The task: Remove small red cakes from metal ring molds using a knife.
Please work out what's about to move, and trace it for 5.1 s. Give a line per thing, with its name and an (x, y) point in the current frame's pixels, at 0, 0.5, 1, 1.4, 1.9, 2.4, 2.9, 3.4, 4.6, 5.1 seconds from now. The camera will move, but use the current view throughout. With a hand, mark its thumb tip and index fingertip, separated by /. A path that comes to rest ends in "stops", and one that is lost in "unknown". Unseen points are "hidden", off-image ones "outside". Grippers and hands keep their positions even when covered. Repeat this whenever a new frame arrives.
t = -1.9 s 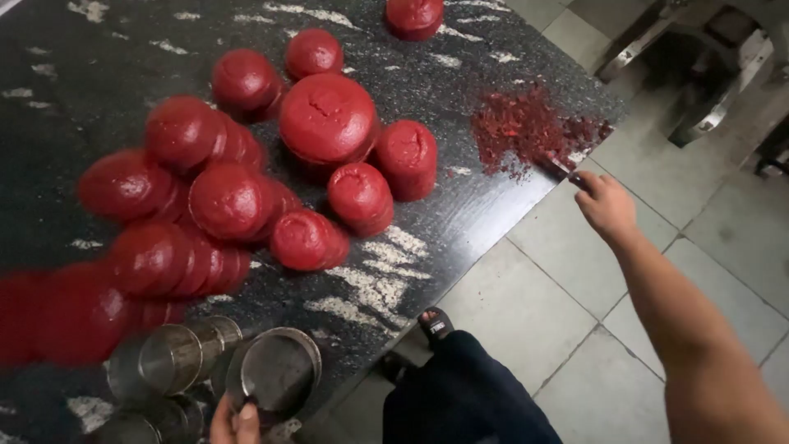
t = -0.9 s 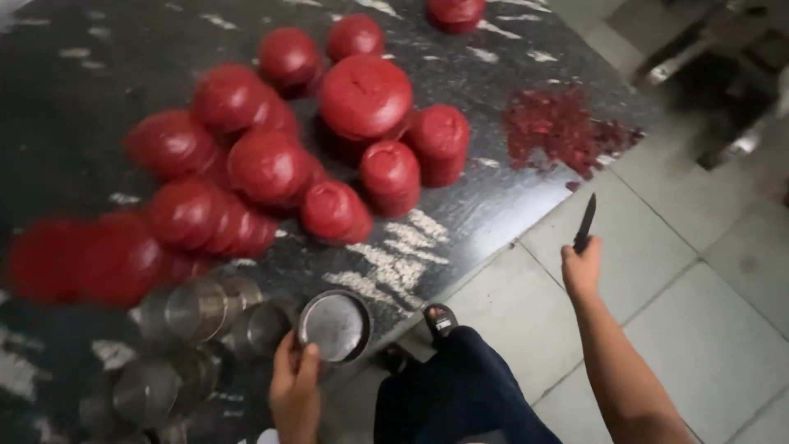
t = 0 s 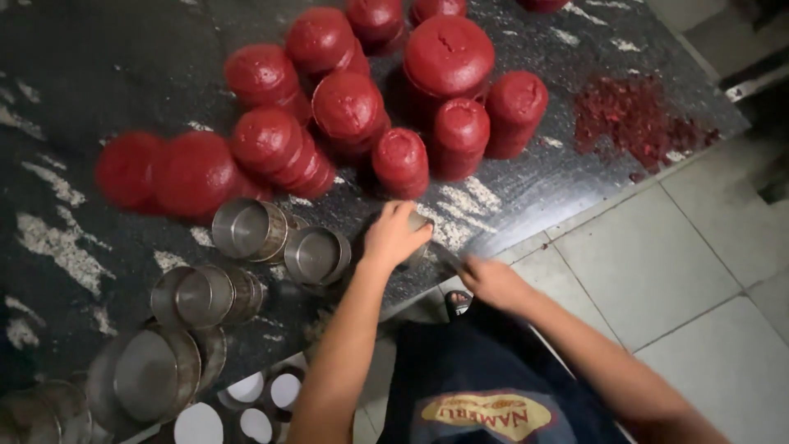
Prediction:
small round metal cake mold: (417, 233) (416, 237) (416, 234) (419, 231) (421, 232) (420, 231) (422, 232) (418, 231) (417, 232) (414, 260)
black-handled knife: (454, 261) (443, 270) (450, 257) (426, 265) (427, 261) (444, 269) (436, 270) (442, 265) (441, 274) (437, 262)
left hand: (429, 228)/(414, 207) (425, 227)/(418, 211) (426, 228)/(417, 212) (430, 228)/(421, 211) (432, 226)/(423, 210) (428, 227)/(420, 210) (430, 233)/(422, 211) (427, 232)/(420, 211) (421, 234)/(411, 203) (408, 243)/(399, 223)
right hand: (461, 273)/(467, 268) (421, 260)/(430, 273) (422, 257)/(430, 267) (429, 268)/(437, 270) (431, 267)/(438, 269) (424, 258)/(434, 272) (418, 255)/(429, 267) (425, 257)/(432, 273) (420, 263)/(433, 278) (438, 260)/(448, 266)

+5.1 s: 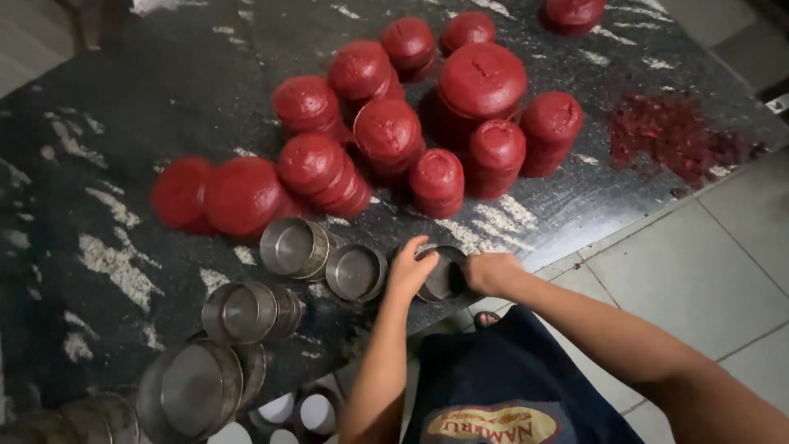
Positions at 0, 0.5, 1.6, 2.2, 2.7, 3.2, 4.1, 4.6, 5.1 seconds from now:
small round metal cake mold: (441, 273) (459, 250) (457, 248) (457, 247) (456, 245) stops
black-handled knife: (465, 274) (467, 269) (479, 280) (469, 266) (465, 286) (476, 265) (470, 263) (474, 253) (472, 255)
left hand: (435, 255)/(425, 237) (464, 241)/(456, 225) (467, 246)/(460, 227) (463, 247)/(459, 226) (464, 255)/(453, 222) (459, 244)/(449, 226) stops

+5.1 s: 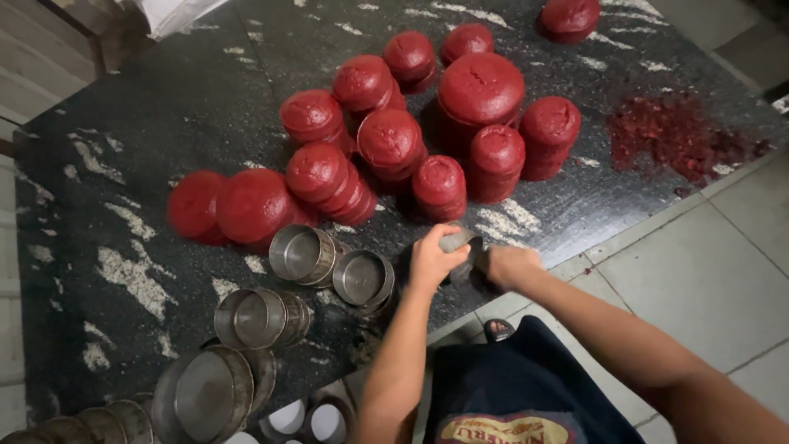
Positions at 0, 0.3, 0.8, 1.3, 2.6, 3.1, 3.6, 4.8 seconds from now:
black-handled knife: (482, 260) (476, 260) (487, 288) (471, 288) (469, 275) (485, 265) (481, 289) (485, 282)
right hand: (478, 283)/(476, 279) (480, 277)/(484, 278) (456, 284)/(476, 293) (481, 286)/(487, 290) (468, 279)/(478, 278) (462, 270)/(475, 282) (460, 277)/(470, 289) (467, 276)/(477, 288)

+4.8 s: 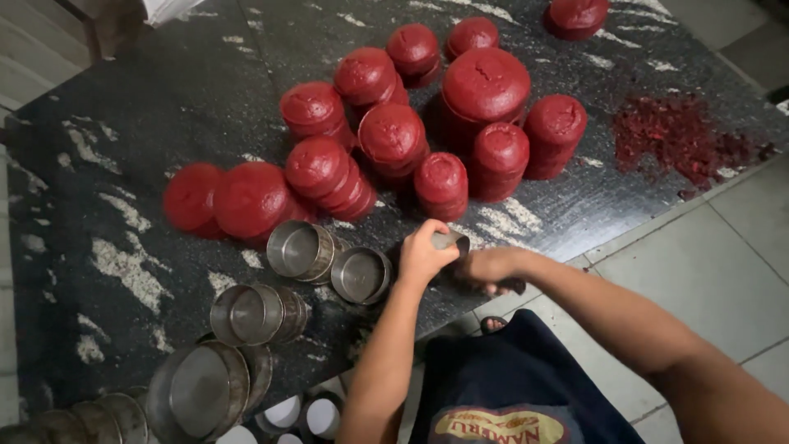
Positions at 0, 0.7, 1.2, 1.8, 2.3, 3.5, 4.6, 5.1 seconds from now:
black-handled knife: (483, 277) (480, 276) (478, 256) (470, 260) (472, 282) (478, 263) (474, 285) (467, 288)
right hand: (465, 271)/(475, 283) (466, 274)/(477, 288) (480, 283)/(488, 270) (459, 269)/(483, 277) (451, 271)/(462, 281) (459, 283)/(487, 288) (450, 278)/(465, 287) (448, 274)/(459, 285)

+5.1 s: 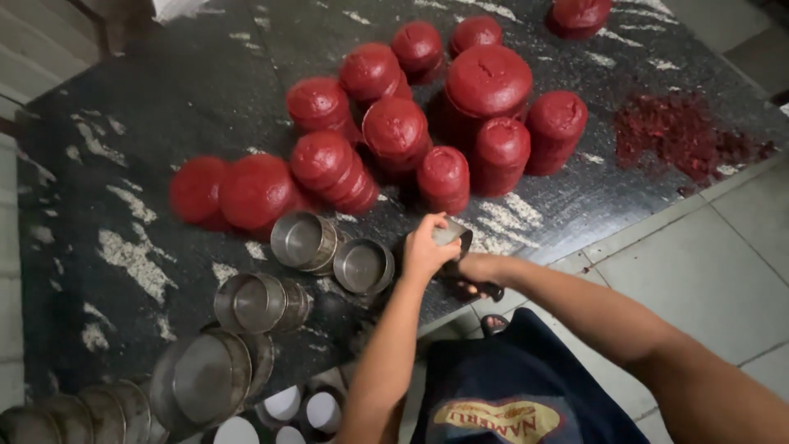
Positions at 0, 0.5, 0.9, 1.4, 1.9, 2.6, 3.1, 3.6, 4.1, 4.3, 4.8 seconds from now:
small round metal cake mold: (454, 241) (454, 242) (454, 239) (451, 247) (454, 245) (453, 246) (456, 247) (448, 246) (448, 246) (447, 248) (439, 252)
black-handled knife: (470, 281) (472, 284) (469, 267) (469, 290) (474, 283) (484, 279) (478, 286) (471, 267) (471, 267) (479, 288) (473, 261)
left hand: (458, 242)/(442, 223) (458, 244)/(442, 224) (458, 241)/(441, 222) (455, 248)/(440, 230) (458, 247)/(447, 227) (456, 249)/(445, 229) (460, 249)/(449, 228) (458, 244)/(441, 226) (458, 248)/(442, 221) (453, 253)/(437, 225) (451, 250)/(433, 237)
right hand: (450, 267)/(461, 278) (464, 277)/(476, 289) (460, 275)/(473, 280) (454, 282)/(468, 291) (460, 276)/(470, 288) (466, 270)/(478, 279) (465, 277)/(470, 281) (470, 273)/(477, 272) (457, 273)/(471, 277) (451, 279)/(477, 295) (454, 269)/(465, 279)

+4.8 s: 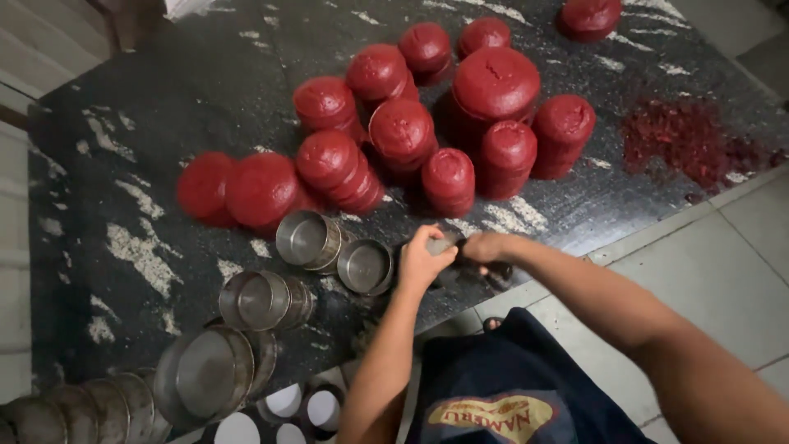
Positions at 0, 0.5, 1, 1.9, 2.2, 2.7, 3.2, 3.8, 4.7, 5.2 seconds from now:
small round metal cake mold: (444, 250) (447, 249) (453, 246) (453, 259) (461, 251) (456, 251) (458, 246) (444, 243) (447, 224) (456, 247)
black-handled knife: (477, 260) (477, 277) (472, 287) (473, 275) (479, 274) (477, 264) (464, 283) (505, 304) (505, 262) (534, 249)
left hand: (455, 248)/(438, 234) (455, 250)/(441, 234) (459, 248)/(445, 232) (450, 250)/(440, 231) (469, 253)/(459, 227) (464, 269)/(454, 239) (461, 248)/(447, 226) (438, 237)/(423, 224) (460, 234)/(435, 206) (455, 269)/(443, 231)
right hand: (458, 268)/(469, 277) (453, 271)/(466, 282) (459, 275)/(469, 286) (482, 274)/(486, 272) (484, 279)/(492, 277) (475, 277)/(485, 278) (461, 276)/(475, 287) (515, 310)/(480, 284) (502, 280)/(503, 260) (533, 261)/(545, 253)

